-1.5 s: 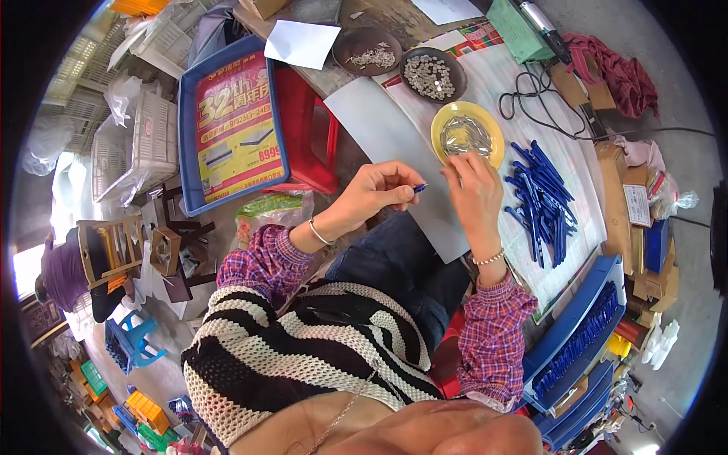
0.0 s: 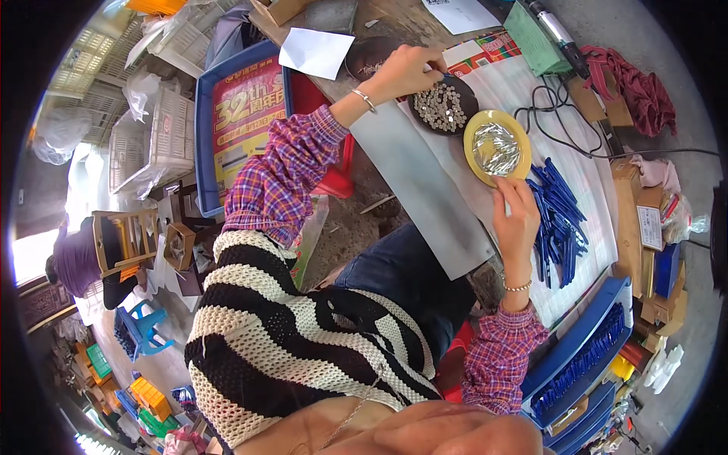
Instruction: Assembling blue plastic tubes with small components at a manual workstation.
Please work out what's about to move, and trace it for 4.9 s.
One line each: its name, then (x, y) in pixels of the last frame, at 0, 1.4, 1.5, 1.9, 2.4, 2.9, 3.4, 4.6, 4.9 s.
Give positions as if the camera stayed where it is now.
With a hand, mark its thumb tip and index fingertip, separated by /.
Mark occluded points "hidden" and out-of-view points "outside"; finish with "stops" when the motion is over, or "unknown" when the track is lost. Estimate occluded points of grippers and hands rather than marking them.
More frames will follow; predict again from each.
blue plastic stick: hidden (411, 132) (423, 144) (478, 214) (497, 272) (496, 281) (479, 257) (490, 283) (497, 299)
left hand: (439, 76)/(441, 68) (405, 138)/(410, 131) (417, 151)/(423, 142) (471, 219)/(479, 211) (488, 273)/(499, 267) (488, 283)/(497, 279) (473, 258)/(481, 251) (483, 284)/(493, 281) (489, 297)/(500, 295)
right hand: (499, 192)/(499, 181) (444, 143)/(446, 139) (444, 172)/(446, 166) (440, 250)/(442, 244) (454, 288)/(453, 281) (488, 295)/(486, 288) (433, 294)/(440, 287) (484, 317)/(477, 312) (508, 310)/(501, 304)

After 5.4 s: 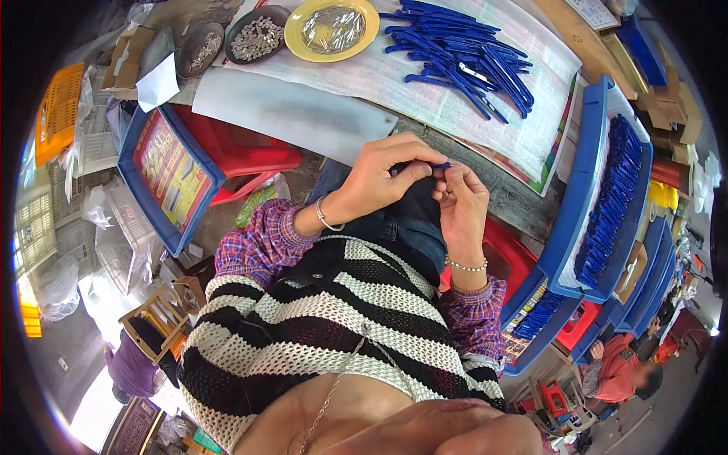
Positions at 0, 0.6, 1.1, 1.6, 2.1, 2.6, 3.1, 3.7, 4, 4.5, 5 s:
blue plastic stick: (439, 167) (440, 165) (439, 172) (418, 163) (431, 168) (433, 170) (436, 175) (420, 154) (233, 113) (296, 96) (419, 143)
left hand: (425, 169)/(441, 159) (422, 165)/(441, 156) (427, 177)/(437, 171) (403, 162)/(415, 155) (419, 171)/(428, 162) (421, 170)/(431, 166) (427, 175)/(434, 169) (407, 158)/(419, 151) (254, 103)/(260, 97) (348, 103)/(353, 100) (408, 136)/(417, 135)
right hand: (456, 168)/(444, 163) (454, 167)/(442, 160) (446, 176)/(442, 174) (433, 166)/(423, 168) (435, 177)/(434, 175) (438, 179)/(441, 175) (452, 176)/(460, 168) (475, 182)/(469, 175) (483, 182)/(477, 176) (483, 175)/(477, 169) (454, 175)/(447, 163)

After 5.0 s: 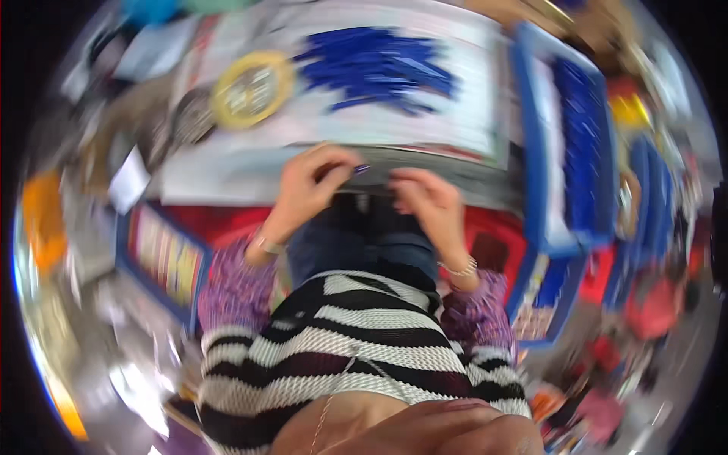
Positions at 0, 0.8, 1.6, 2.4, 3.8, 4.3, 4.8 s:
blue plastic stick: (358, 169) (434, 224) (542, 325) (545, 304) hidden hidden hidden
left hand: (346, 168)/(353, 163) (417, 231)/(428, 217) (399, 223)/(411, 223) (409, 222)/(421, 220) (335, 179)/(340, 170) (255, 125)/(257, 123) (241, 124)/(247, 154)
right hand: (403, 185)/(395, 176) (443, 235)/(439, 228) (554, 307)/(555, 303) (547, 299)/(551, 303) (458, 108)/(450, 79) (431, 82)/(429, 62) (431, 82)/(429, 71)

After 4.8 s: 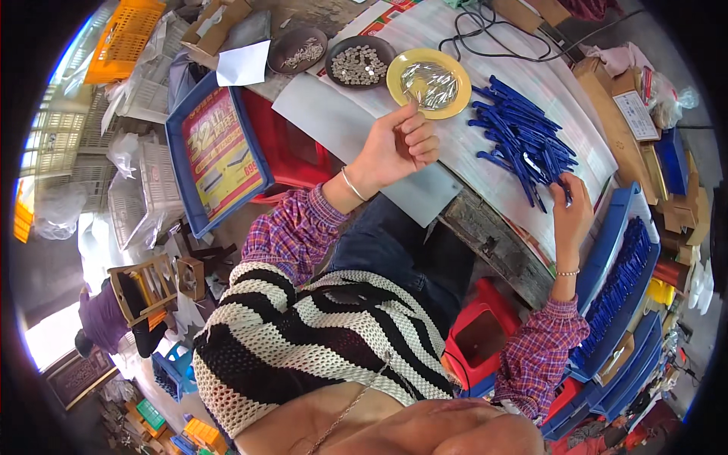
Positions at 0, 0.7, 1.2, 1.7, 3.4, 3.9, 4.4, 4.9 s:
blue plastic stick: (566, 193) (514, 267) (515, 274) (497, 280) (490, 288) (487, 286) (488, 283) (490, 271)
left hand: (413, 103)/(401, 131) (441, 152)/(428, 162) (471, 204)/(448, 194) (490, 255)/(496, 246) (465, 175)/(469, 166) (427, 89)/(437, 74) (434, 93)/(439, 79) (456, 149)/(461, 144)
right hand: (557, 186)/(563, 178) (535, 247)/(522, 258) (535, 258)/(526, 271) (516, 263)/(495, 264) (508, 258)/(501, 285) (505, 255)/(497, 282) (505, 255)/(496, 281) (488, 263)/(470, 258)

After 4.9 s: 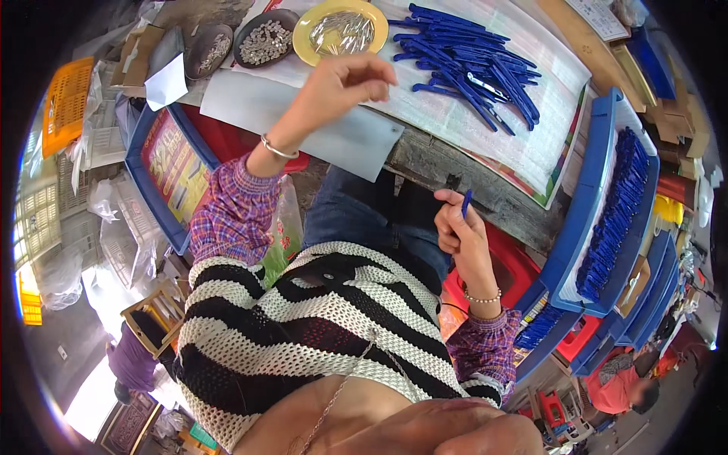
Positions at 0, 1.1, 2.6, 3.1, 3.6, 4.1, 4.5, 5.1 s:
blue plastic stick: (463, 213) (442, 207) (449, 216) (430, 211) (429, 211) (428, 211) (428, 212) (424, 216)
left hand: (383, 89)/(389, 82) (425, 188)/(435, 184) (290, 68)/(296, 52) (222, 54)/(223, 47) (216, 46)/(215, 40) (205, 59)/(204, 53) (199, 81)/(200, 77) (206, 80)/(203, 78)
right hand: (457, 204)/(438, 202) (442, 212)/(434, 199) (450, 205)/(437, 195) (429, 204)/(419, 195) unknown

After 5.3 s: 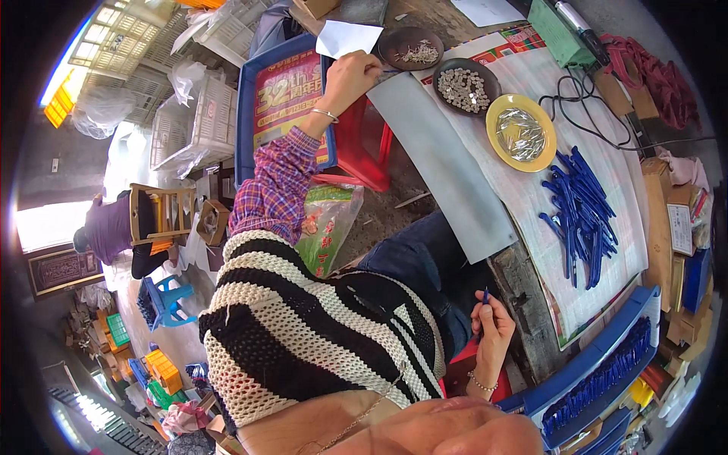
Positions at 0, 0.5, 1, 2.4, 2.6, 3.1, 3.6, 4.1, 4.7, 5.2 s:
blue plastic stick: (482, 311) (480, 311) (480, 311) (502, 302) (503, 301) (501, 300) (503, 303) (499, 304) (495, 304) (488, 280)
small blue end piece: hidden hidden hidden (494, 270) (494, 272) (495, 275) (503, 275) (499, 261) (497, 262) (484, 246)
left hand: (379, 69)/(377, 64) (381, 73)/(383, 67) (378, 71)/(379, 66) (488, 266)/(495, 261) (487, 268)/(494, 263) (486, 270)/(494, 266) (492, 277)/(501, 268) (493, 264)/(508, 261) (502, 260)/(504, 253) (489, 239)/(492, 229)
right hand: (485, 304)/(480, 293) (484, 303)/(478, 293) (484, 304)/(478, 294) (495, 298)/(505, 289) (495, 298)/(506, 289) (494, 299)/(503, 290) (497, 299)/(504, 291) (495, 300)/(500, 291) (488, 302)/(495, 294) (488, 293)/(495, 287)

